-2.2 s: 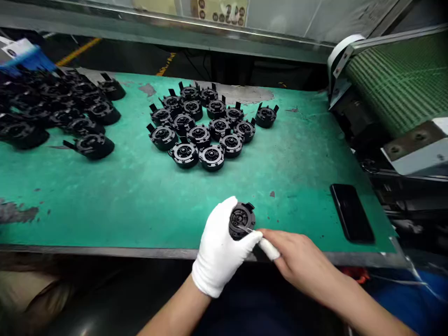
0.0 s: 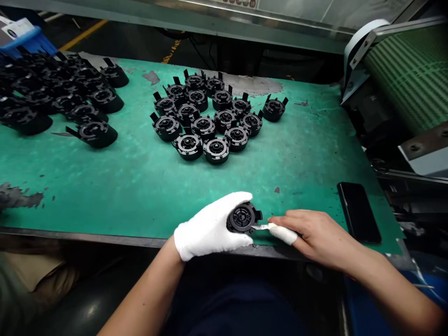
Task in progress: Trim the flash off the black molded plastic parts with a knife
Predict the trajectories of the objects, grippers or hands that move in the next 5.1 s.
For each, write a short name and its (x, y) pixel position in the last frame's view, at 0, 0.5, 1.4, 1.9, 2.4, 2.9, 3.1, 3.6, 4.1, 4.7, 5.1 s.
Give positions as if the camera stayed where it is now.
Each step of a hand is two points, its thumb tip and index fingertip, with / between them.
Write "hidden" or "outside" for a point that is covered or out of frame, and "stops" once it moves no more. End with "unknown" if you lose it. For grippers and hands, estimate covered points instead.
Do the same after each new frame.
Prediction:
small metal trimming knife: (263, 227) (260, 221) (261, 240) (261, 240) (270, 224) (262, 222) (263, 222) (264, 222) (262, 221) (273, 230) (265, 234)
round black plastic part: (242, 218) (244, 217) (246, 228) (248, 228) (236, 220) (248, 223) (250, 224) (253, 225) (253, 224) (248, 226) (249, 223)
left hand: (248, 241)/(250, 196) (249, 237)/(253, 197) (265, 246)/(244, 205) (267, 249)/(248, 206) (252, 237)/(231, 192) (260, 233)/(245, 199) (262, 232)/(245, 201) (263, 230)/(249, 202) (258, 230)/(247, 201) (256, 237)/(248, 200) (254, 235)/(252, 197)
right hand: (280, 230)/(267, 225) (284, 228)/(266, 216) (281, 254)/(260, 242) (283, 254)/(262, 249) (294, 236)/(272, 225) (286, 230)/(269, 218) (282, 232)/(269, 220) (280, 233)/(268, 220) (279, 233)/(268, 219) (292, 248)/(275, 239) (286, 248)/(267, 236)

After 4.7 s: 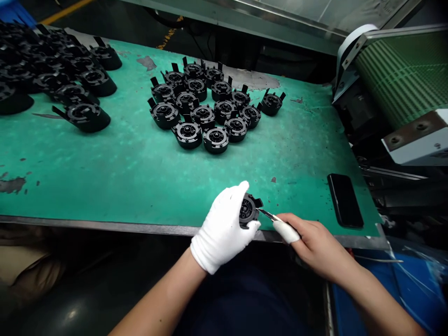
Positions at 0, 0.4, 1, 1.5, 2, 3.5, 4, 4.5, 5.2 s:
small metal trimming knife: (270, 216) (262, 220) (260, 220) (263, 217) (263, 217) (245, 233) (239, 238) (240, 233) (296, 202)
round black plastic part: (247, 210) (248, 208) (249, 208) (250, 208) (250, 209) (238, 201) (237, 202) (238, 202) (231, 194)
left hand: (254, 221)/(248, 185) (252, 220)/(251, 183) (250, 220)/(256, 183) (253, 221)/(256, 185) (254, 222)/(257, 185) (248, 211)/(230, 179) (252, 214)/(220, 176) (255, 217)/(225, 184) (221, 201)/(215, 171)
right hand: (287, 231)/(271, 224) (282, 232)/(263, 221) (283, 230)/(263, 223) (284, 231)/(264, 222) (285, 229)/(264, 217) (246, 247)/(244, 254) (237, 246)/(235, 262) (242, 235)/(236, 253) (295, 213)/(283, 211)

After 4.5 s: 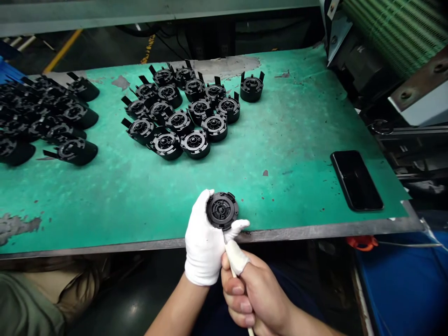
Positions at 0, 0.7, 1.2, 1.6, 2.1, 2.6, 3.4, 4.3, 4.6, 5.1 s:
small metal trimming knife: (227, 244) (284, 200) (238, 207) (241, 202) (258, 161) (253, 237) (256, 243) (255, 242) (269, 255) (278, 255)
round black plastic part: (222, 210) (210, 203) (211, 203) (212, 203) (212, 203) (220, 234) (242, 241) (243, 240) (241, 243) (245, 260)
left hand: (245, 221)/(207, 192) (202, 213)/(189, 183) (232, 214)/(199, 181) (231, 213)/(202, 183) (229, 211)/(204, 183) (194, 223)/(211, 193) (254, 255)/(238, 227) (252, 255)/(238, 229) (249, 251)/(237, 228) (242, 296)/(234, 236)
right hand: (227, 247)/(225, 264) (283, 214)/(272, 211) (257, 211)/(241, 203) (258, 202)/(243, 196) (269, 170)/(260, 162) (233, 260)/(226, 220) (262, 249)/(267, 270) (262, 246)/(257, 264) (252, 265)/(250, 236) (263, 261)/(254, 238)

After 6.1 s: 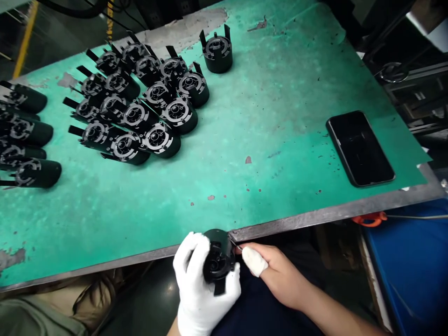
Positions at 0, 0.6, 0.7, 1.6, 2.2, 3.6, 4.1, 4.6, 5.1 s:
small metal trimming knife: (237, 245) (237, 245) (237, 247) (239, 246) (235, 242) (237, 246) (237, 246) (234, 240) (244, 253)
round black plastic part: (218, 257) (218, 254) (218, 252) (220, 256) (221, 259) (224, 262) stops
left hand: (226, 260)/(205, 239) (227, 258)/(208, 241) (227, 258)/(209, 241) (228, 260)/(215, 252) (229, 256)/(219, 258) (234, 262)/(221, 266) unknown
right hand: (244, 255)/(237, 268) (245, 253)/(236, 263) (244, 256)/(232, 259) (243, 251)/(237, 265) (241, 248)/(240, 264) (244, 251)/(243, 267) (242, 250)/(243, 268) (240, 245)/(252, 268) (248, 257)/(239, 259)

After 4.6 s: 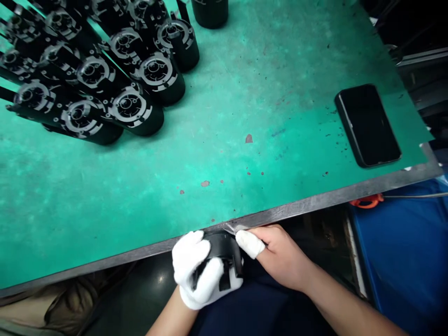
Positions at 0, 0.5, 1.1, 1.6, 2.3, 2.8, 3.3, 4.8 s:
small metal trimming knife: (232, 231) (243, 244) (267, 262) (266, 252) (275, 248) (269, 246) (264, 243) hidden
round black plastic part: (221, 258) (222, 255) (217, 253) (228, 270) (228, 276) (221, 265) hidden (105, 176)
left hand: (228, 257)/(215, 260) (229, 255)/(221, 260) (229, 261)/(217, 245) (253, 294)/(208, 289) (262, 330)/(193, 279) (249, 307)/(187, 256) unknown
right hand: (240, 236)/(253, 260) (248, 248)/(237, 251) (253, 270)/(241, 246) (253, 269)/(237, 252) (257, 267)/(247, 280) (251, 260)/(252, 274) (250, 261)/(234, 257) unknown

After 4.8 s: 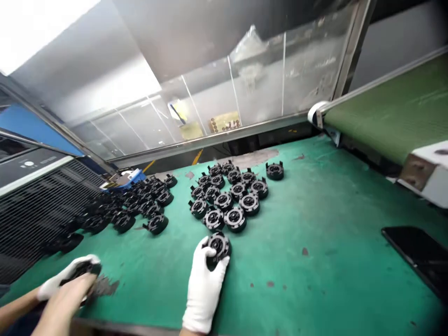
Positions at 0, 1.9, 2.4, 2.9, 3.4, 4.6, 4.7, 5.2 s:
small metal trimming knife: hidden hidden hidden hidden (327, 322) (298, 280) (301, 271) (314, 269)
round black plastic part: (218, 248) (222, 235) stops
round black plastic part: hidden hidden (271, 287) (282, 276) (289, 298) (272, 282) (273, 280) (246, 282)

